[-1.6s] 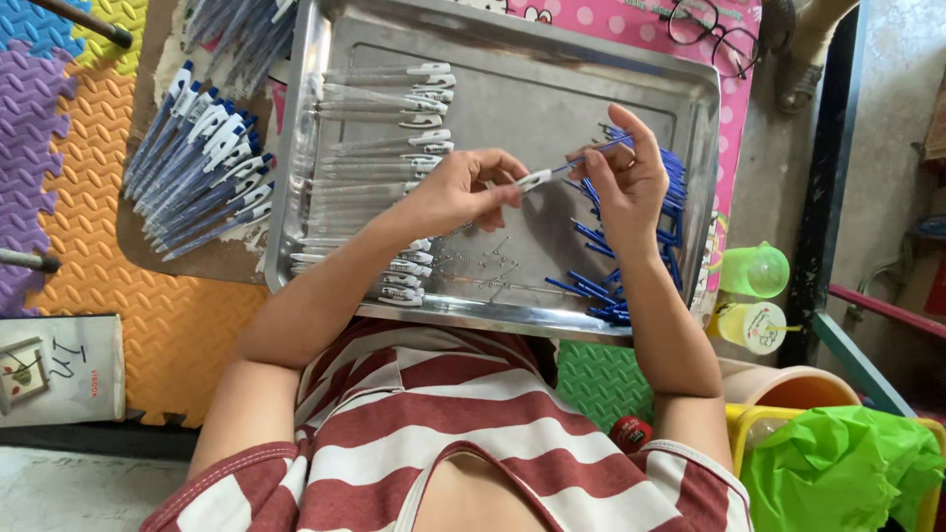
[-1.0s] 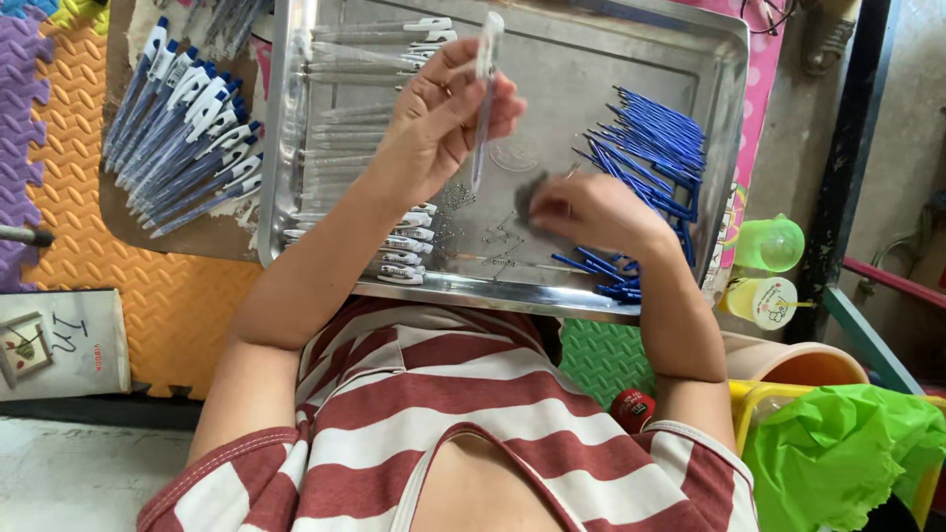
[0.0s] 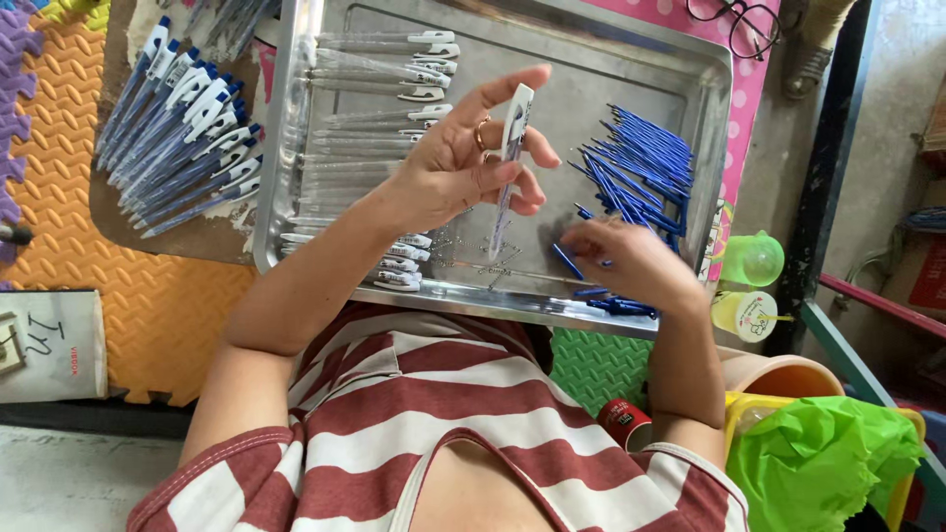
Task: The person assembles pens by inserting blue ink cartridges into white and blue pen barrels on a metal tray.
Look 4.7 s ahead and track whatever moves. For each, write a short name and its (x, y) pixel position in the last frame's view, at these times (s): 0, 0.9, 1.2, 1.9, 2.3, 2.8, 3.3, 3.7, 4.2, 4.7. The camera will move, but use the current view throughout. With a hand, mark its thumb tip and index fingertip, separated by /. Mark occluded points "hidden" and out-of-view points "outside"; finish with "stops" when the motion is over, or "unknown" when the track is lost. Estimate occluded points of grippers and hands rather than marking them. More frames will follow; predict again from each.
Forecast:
clear pen barrel with white clip: (507, 170) (529, 189) (533, 204) (526, 226) (514, 218) (518, 207) (553, 172) (537, 177) (548, 138) (483, 98)
short blue pen plunger: hidden (638, 168) (612, 172) (587, 180) (561, 150) (563, 147) (603, 122) (600, 131) (600, 84) (563, 54)
left hand: (518, 170)/(537, 75) (544, 209)/(573, 178) (542, 222)/(573, 218) (544, 244)/(582, 221) (531, 227)/(570, 194) (533, 224)/(567, 166) (544, 209)/(566, 189) (541, 185)/(566, 168) (536, 188)/(562, 173) (466, 128)/(476, 56)
right hand: (578, 262)/(564, 245) (666, 169)/(662, 155) (636, 168)/(645, 155) (603, 168)/(600, 155) (566, 177)/(550, 119) (502, 211)/(514, 106) (540, 166)/(558, 81) (623, 109)/(523, 136) (520, 139)/(531, 78) (611, 126)/(649, 6)

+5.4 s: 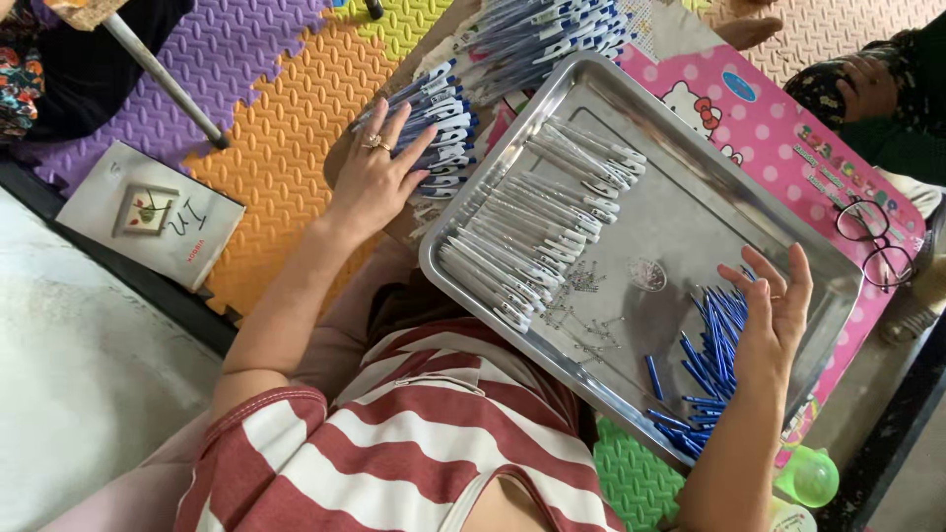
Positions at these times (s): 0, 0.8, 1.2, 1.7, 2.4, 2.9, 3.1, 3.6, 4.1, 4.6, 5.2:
thin blue ink cartridge: hidden hidden hidden hidden hidden hidden hidden (785, 285) (796, 283) (789, 284) (837, 299)
left hand: (427, 175)/(436, 125) (618, 206)/(617, 215) (586, 276)/(583, 261) (586, 286)/(586, 274) (578, 290)/(581, 276) (620, 283)/(637, 265) (647, 191)/(643, 194) (553, 83)/(548, 86) (557, 88)/(550, 86) (562, 83)/(544, 77) (594, 113)/(590, 113)
right hand: (762, 284)/(792, 248) (739, 304)/(751, 298) (715, 328)/(724, 314) (751, 316)/(747, 306) (763, 312)/(758, 291) (782, 313)/(775, 283) (777, 305)/(772, 286) (792, 303)/(784, 281) (792, 298)/(796, 280) (786, 294)/(776, 284) (835, 295)/(807, 280)

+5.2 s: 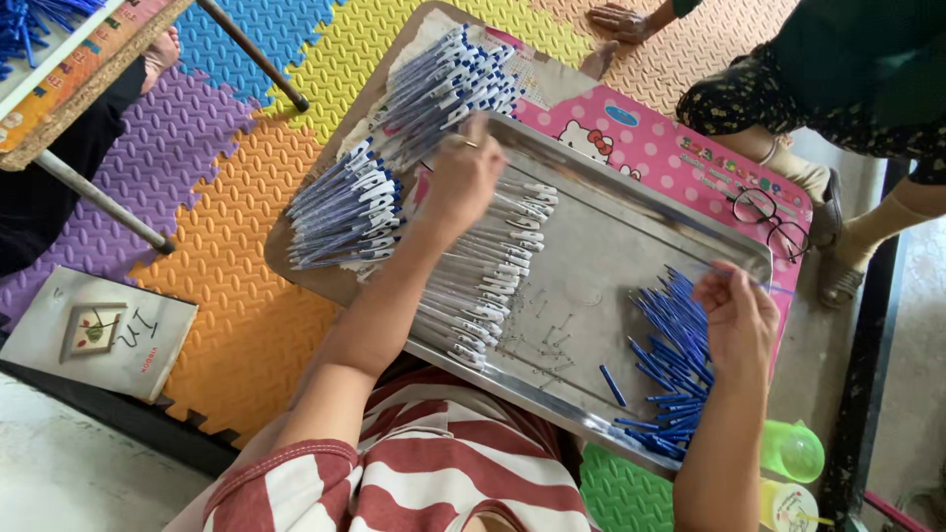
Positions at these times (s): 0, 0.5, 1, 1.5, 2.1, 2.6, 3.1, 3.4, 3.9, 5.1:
clear pen barrel with white clip: hidden hidden hidden hidden hidden hidden hidden hidden (659, 252) (680, 297)
thin blue ink cartridge: (742, 278) (878, 422) (822, 391) (819, 378) (756, 299) (735, 265) (753, 265) (760, 265) (899, 386) (770, 296)
left hand: (500, 162)/(497, 163) (715, 322)/(748, 304) (698, 318)/(724, 305) (695, 315)/(719, 296) (698, 298)/(723, 287) (572, 185)/(571, 172) (529, 221)/(531, 215) (546, 230)/(554, 225) (683, 272)/(710, 236) (684, 314)/(726, 279)
right hand: (738, 274)/(715, 266) (840, 420)/(848, 384) (826, 408)/(828, 384) (838, 397)/(840, 377) (753, 301)/(740, 290) (745, 267)/(741, 250) unknown

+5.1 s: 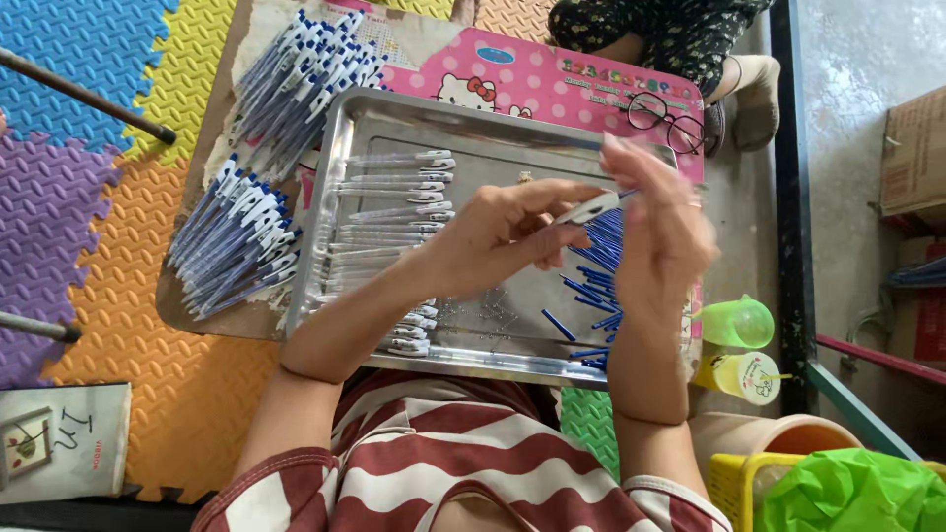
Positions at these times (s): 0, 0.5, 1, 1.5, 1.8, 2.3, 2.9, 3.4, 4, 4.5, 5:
clear pen barrel with white clip: (562, 220) (544, 180) (542, 187) (523, 207) (529, 223) (567, 260) (566, 264) (565, 262) (559, 285) (562, 274) (563, 282)
short blue pen plunger: (559, 325) (552, 313) (588, 278) (603, 250) (649, 245) (694, 249) (665, 232) (647, 222) (657, 217) (655, 222) (650, 240)
left hand: (570, 236)/(598, 189) (548, 205)/(565, 150) (549, 211)/(568, 164) (566, 232)/(579, 183) (565, 250)/(583, 195) (579, 275)/(618, 238) (574, 275)/(615, 247) (579, 273)/(610, 266) (575, 281)/(627, 269) (576, 277)/(623, 253) (574, 304)/(625, 264)
right hand: (633, 202)/(646, 135) (562, 320)/(565, 302) (590, 299)/(591, 280) (617, 264)/(629, 245) (682, 256)/(686, 241) (744, 258)/(751, 241) (684, 230)/(687, 216) (662, 237)/(673, 191) (684, 212)/(683, 198) (677, 221)/(684, 208) (669, 246)/(675, 221)

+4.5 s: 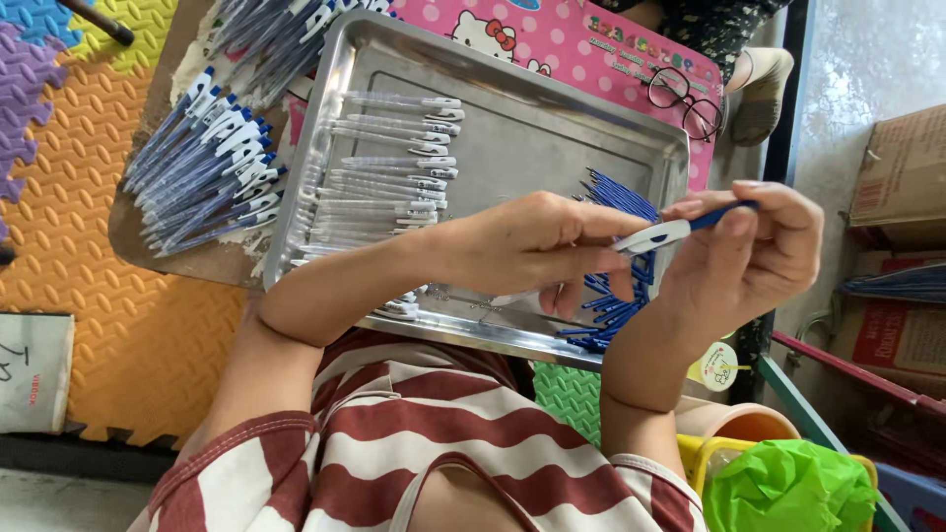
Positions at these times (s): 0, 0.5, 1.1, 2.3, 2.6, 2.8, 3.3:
clear pen barrel with white clip: (599, 257) (603, 268) (592, 263) (593, 271) (598, 278) (602, 279) (595, 276)
short blue pen plunger: (721, 214) (715, 234) (695, 227) (697, 239) (702, 246) (705, 251) hidden
left hand: (618, 264)/(668, 242) (616, 293)/(674, 256) (610, 289)/(670, 246) (611, 295)/(666, 253) (610, 309)/(659, 271) (616, 309)/(674, 265) (610, 301)/(663, 263)
right hand: (744, 217)/(743, 201) (734, 243)/(734, 215) (699, 267)/(699, 210) (713, 273)/(697, 220) (700, 289)/(686, 242) (720, 265)/(703, 234) (687, 296)/(696, 247)

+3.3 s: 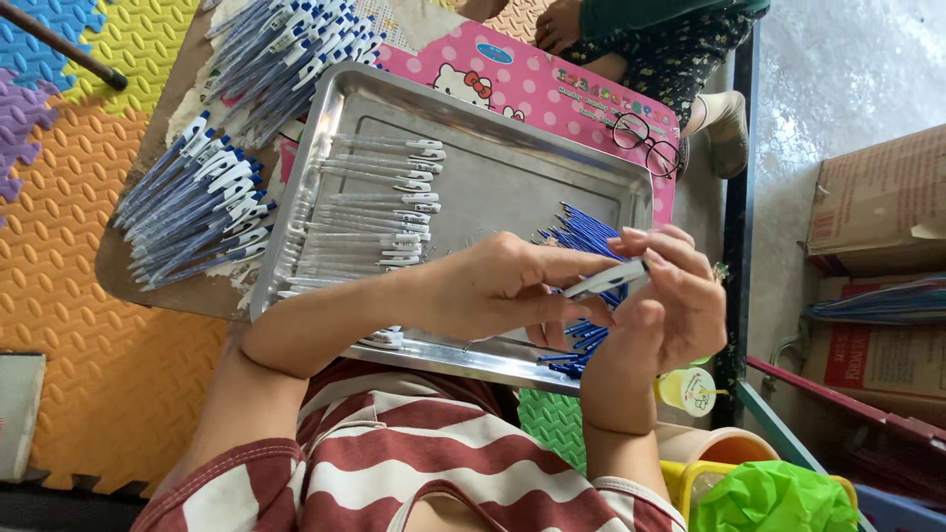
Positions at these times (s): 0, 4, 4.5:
clear pen barrel with white clip: (569, 293) hidden outside
left hand: (583, 315)/(629, 280) (427, 255)/(450, 248) (471, 252)/(501, 246)
right hand: (649, 306)/(655, 264) (907, 425)/(858, 400) (572, 241)/(578, 215)

